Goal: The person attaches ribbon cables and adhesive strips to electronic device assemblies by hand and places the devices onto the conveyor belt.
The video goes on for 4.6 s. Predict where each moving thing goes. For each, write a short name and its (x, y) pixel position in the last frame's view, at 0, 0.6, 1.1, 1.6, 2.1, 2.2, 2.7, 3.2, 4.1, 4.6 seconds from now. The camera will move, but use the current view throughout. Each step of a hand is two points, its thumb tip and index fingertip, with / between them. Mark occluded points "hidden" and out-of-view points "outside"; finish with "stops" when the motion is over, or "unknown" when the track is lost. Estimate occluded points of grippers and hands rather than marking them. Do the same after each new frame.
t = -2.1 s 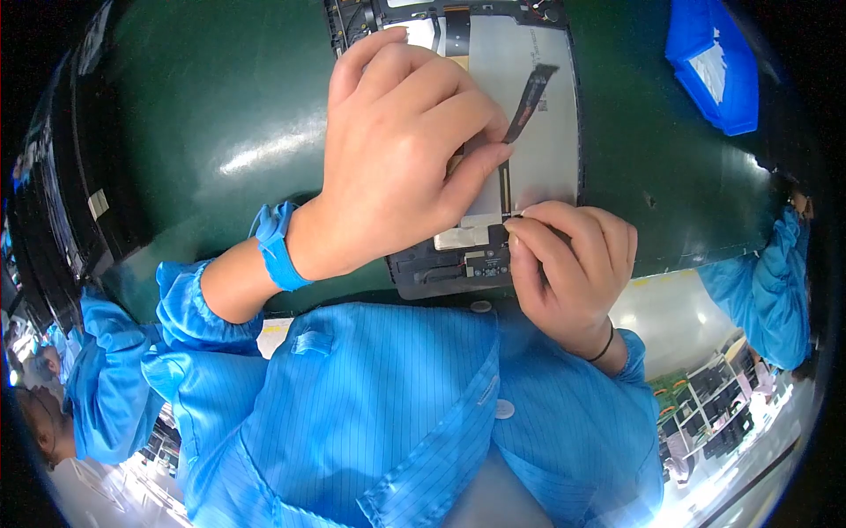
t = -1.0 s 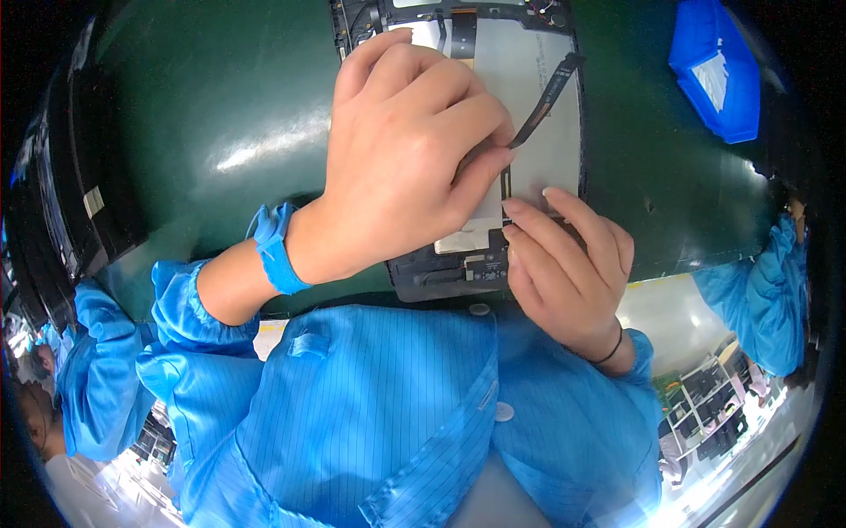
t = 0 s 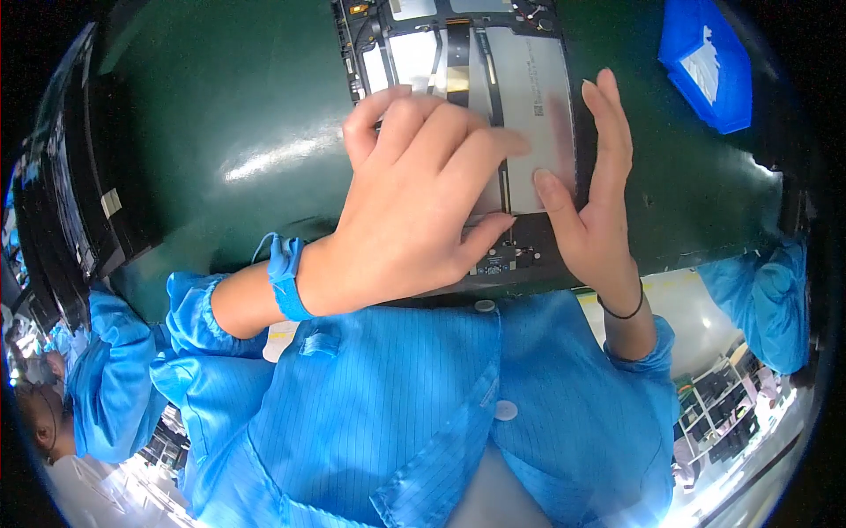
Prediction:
open tablet assembly on black foam pad: (465, 143) (465, 143) (465, 143) (453, 76) outside outside hidden hidden hidden hidden
narrow black ribbon cable: (500, 129) (495, 135) (485, 119) (485, 119) (485, 119) (485, 119) hidden hidden hidden hidden
left hand: (484, 202)/(518, 136) (482, 163)/(479, 134) (458, 225)/(424, 112) (378, 202)/(352, 123) outside outside outside unknown
right hand: (546, 173)/(576, 93) (543, 172)/(580, 93) (531, 174)/(583, 92) (523, 155)/(564, 86) outside (547, 10)/outside (472, 62)/(467, 6) (476, 75)/(466, 19) (482, 86)/(473, 40) (470, 83)/(463, 60)

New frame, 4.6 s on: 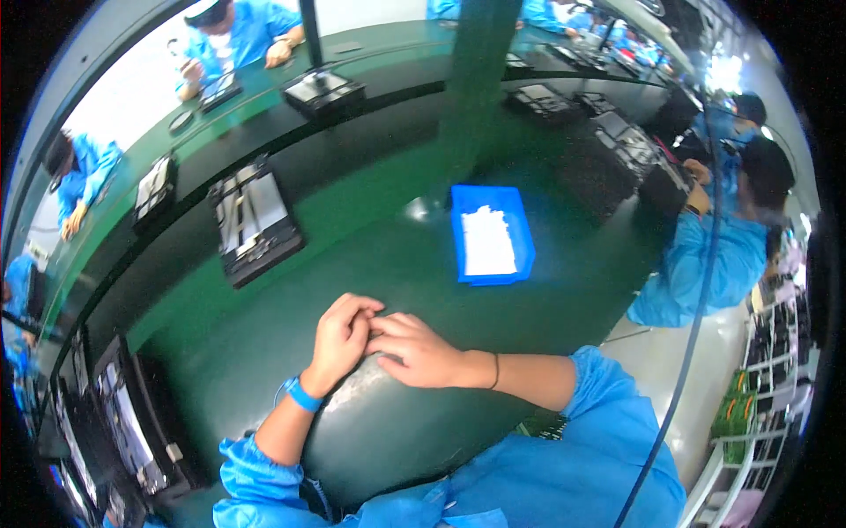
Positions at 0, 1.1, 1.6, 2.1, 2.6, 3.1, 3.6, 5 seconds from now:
left hand: (359, 316)/(377, 306) (353, 313)/(369, 309) (355, 311)/(370, 309) (362, 307)/(378, 304) (369, 306)/(383, 302) (380, 301)/(395, 297) (386, 293)/(402, 290) (409, 190)/(418, 192)

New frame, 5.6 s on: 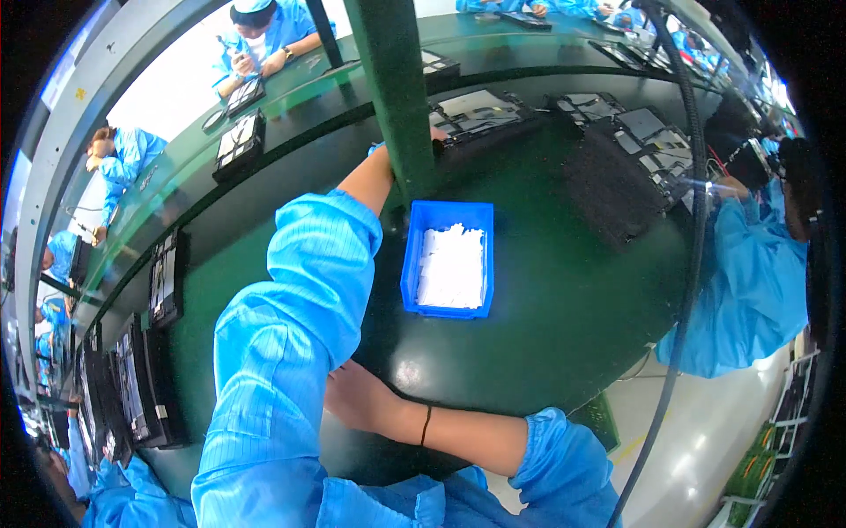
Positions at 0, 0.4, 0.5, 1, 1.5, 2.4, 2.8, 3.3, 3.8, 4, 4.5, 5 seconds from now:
open tablet assembly on black foam pad: (478, 116) (476, 121) (479, 118) (448, 133) (278, 199) (354, 357) (343, 371) (332, 373) stops
wide black ribbon cable with gold patches: hidden hidden hidden hidden hidden (365, 360) (365, 360) (362, 457) (360, 457) (363, 447) (345, 381) (347, 389)
white adhesive backing strip: hidden hidden hidden hidden hidden hidden hidden hidden (340, 415) (387, 291) hidden hidden
left hand: (451, 138)/(443, 144) (446, 135)/(447, 136) (451, 131)/(453, 132) (425, 131)/(427, 131) (242, 191)/(249, 189) (268, 339)/(260, 315) (304, 386)/(288, 350) (328, 430)/(326, 430) (327, 439)/(335, 437) (330, 428)/(332, 427) (331, 381)/(321, 378) (334, 383)/(325, 376)
right hand: (325, 394)/(322, 385) (329, 395)/(330, 392) (332, 393)/(333, 391) (352, 391)/(343, 371) (351, 405)/(329, 403) (390, 336)/(394, 292) (374, 361)/(373, 312) (350, 415)/(335, 403) (349, 407)/(347, 400) (400, 293)/(410, 286) (410, 335)/(395, 328) (373, 435)/(365, 433)

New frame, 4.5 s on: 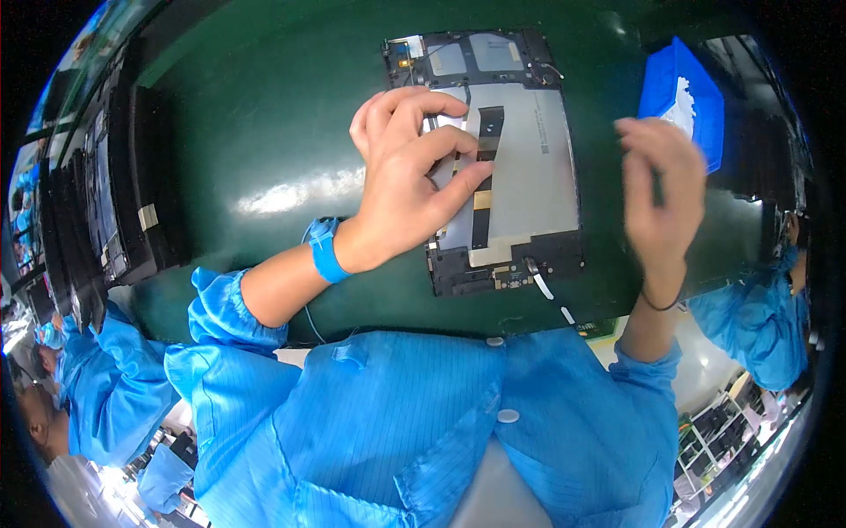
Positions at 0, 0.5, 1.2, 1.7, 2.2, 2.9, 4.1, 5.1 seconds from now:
narrow black ribbon cable: (556, 302) (556, 302) (556, 302) (556, 302) (560, 309) (529, 321) (527, 160) (531, 163)
left hand: (480, 169)/(469, 160) (481, 173)/(473, 159) (470, 167)/(458, 87) (477, 167)/(480, 88) (492, 193)/(503, 155) (502, 285)/(518, 283) (517, 164)/(500, 155) (516, 167)/(496, 158)
right hand: (636, 160)/(633, 145) (529, 268)/(519, 262) (588, 228)/(574, 181) (557, 268)/(545, 203) (543, 260)/(529, 249) (542, 247)/(541, 244) (536, 246)/(535, 232) (535, 250)/(536, 238)

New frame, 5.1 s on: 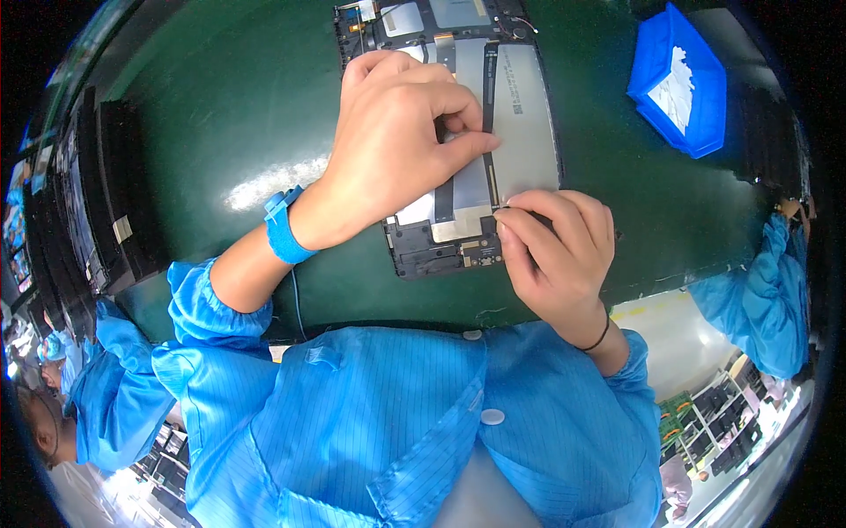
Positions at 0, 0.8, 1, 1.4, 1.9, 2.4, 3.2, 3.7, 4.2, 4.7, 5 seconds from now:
open tablet assembly on black foam pad: (460, 137) (460, 137) (460, 137) (460, 137) (456, 125) (376, 85) (362, 78) outside outside (182, 28) (182, 28)
open tablet assembly on black foam pad: hidden hidden hidden hidden hidden outside outside hidden (486, 53) (472, 141) (446, 145)
narrow black ribbon cable: (488, 136) (482, 128) (476, 126) (476, 135) (371, 69) (371, 69) (371, 69) (371, 69) (371, 69) hidden hidden
wide black ribbon cable with gold patches: hidden hidden hidden hidden hidden hidden outside outside outside (469, 144) (443, 286)
left hand: (481, 140)/(458, 133) (478, 146)/(473, 79) (477, 143)/(468, 40) (483, 188)/(504, 96) (414, 140)/(364, 49) (334, 172)/(284, 101) (305, 157)/(286, 101) (282, 1)/outside outside (446, 178)/(435, 146) (418, 253)/(438, 256)
right hand: (510, 229)/(508, 216) (505, 245)/(503, 196) (523, 209)/(512, 149) (536, 176)/(556, 100) (540, 166)/(572, 99) (499, 66)/(479, 11) unknown

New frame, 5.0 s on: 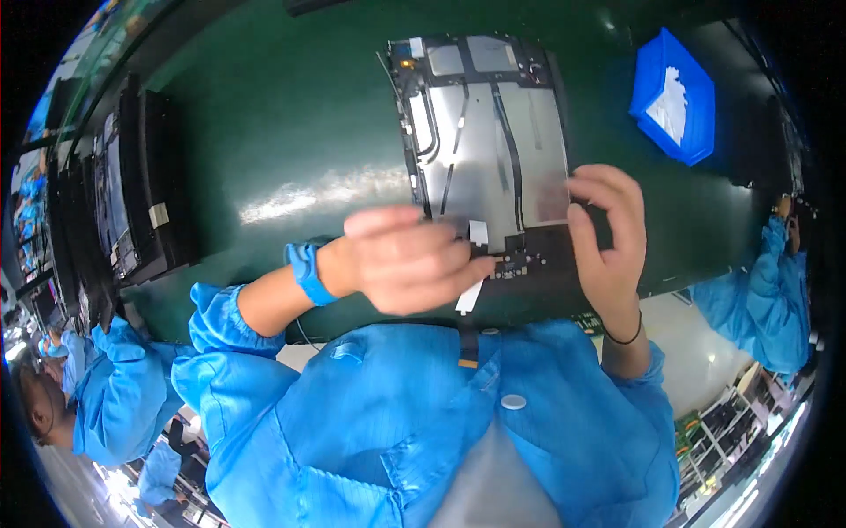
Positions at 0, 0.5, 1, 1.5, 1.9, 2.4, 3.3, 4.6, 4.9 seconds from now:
wide black ribbon cable with gold patches: (469, 293) (468, 310) (500, 164) (487, 169) (483, 169) (479, 165) (479, 178) stops
narrow black ribbon cable: (513, 158) (513, 158) (513, 158) (513, 158) (513, 158) (513, 158) (516, 298) (523, 174) (522, 173)
white adhesive backing strip: (478, 232) (482, 242) (709, 137) hidden hidden hidden hidden hidden hidden
left hand: (455, 253)/(474, 254) (461, 275)/(469, 270) (491, 183)/(488, 167) (476, 169)/(468, 154) (475, 171)/(472, 130) (459, 153)/(448, 86) (483, 250)/(508, 246) (515, 185)/(503, 178) (507, 188)/(496, 178)
right hand: (570, 210)/(577, 177) (495, 251)/(493, 220) (717, 132)/(726, 120) (518, 274)/(499, 261) (515, 253)/(487, 224) (509, 215)/(483, 181) (519, 233)/(514, 218) (531, 257)/(529, 242) (529, 256)/(527, 243)

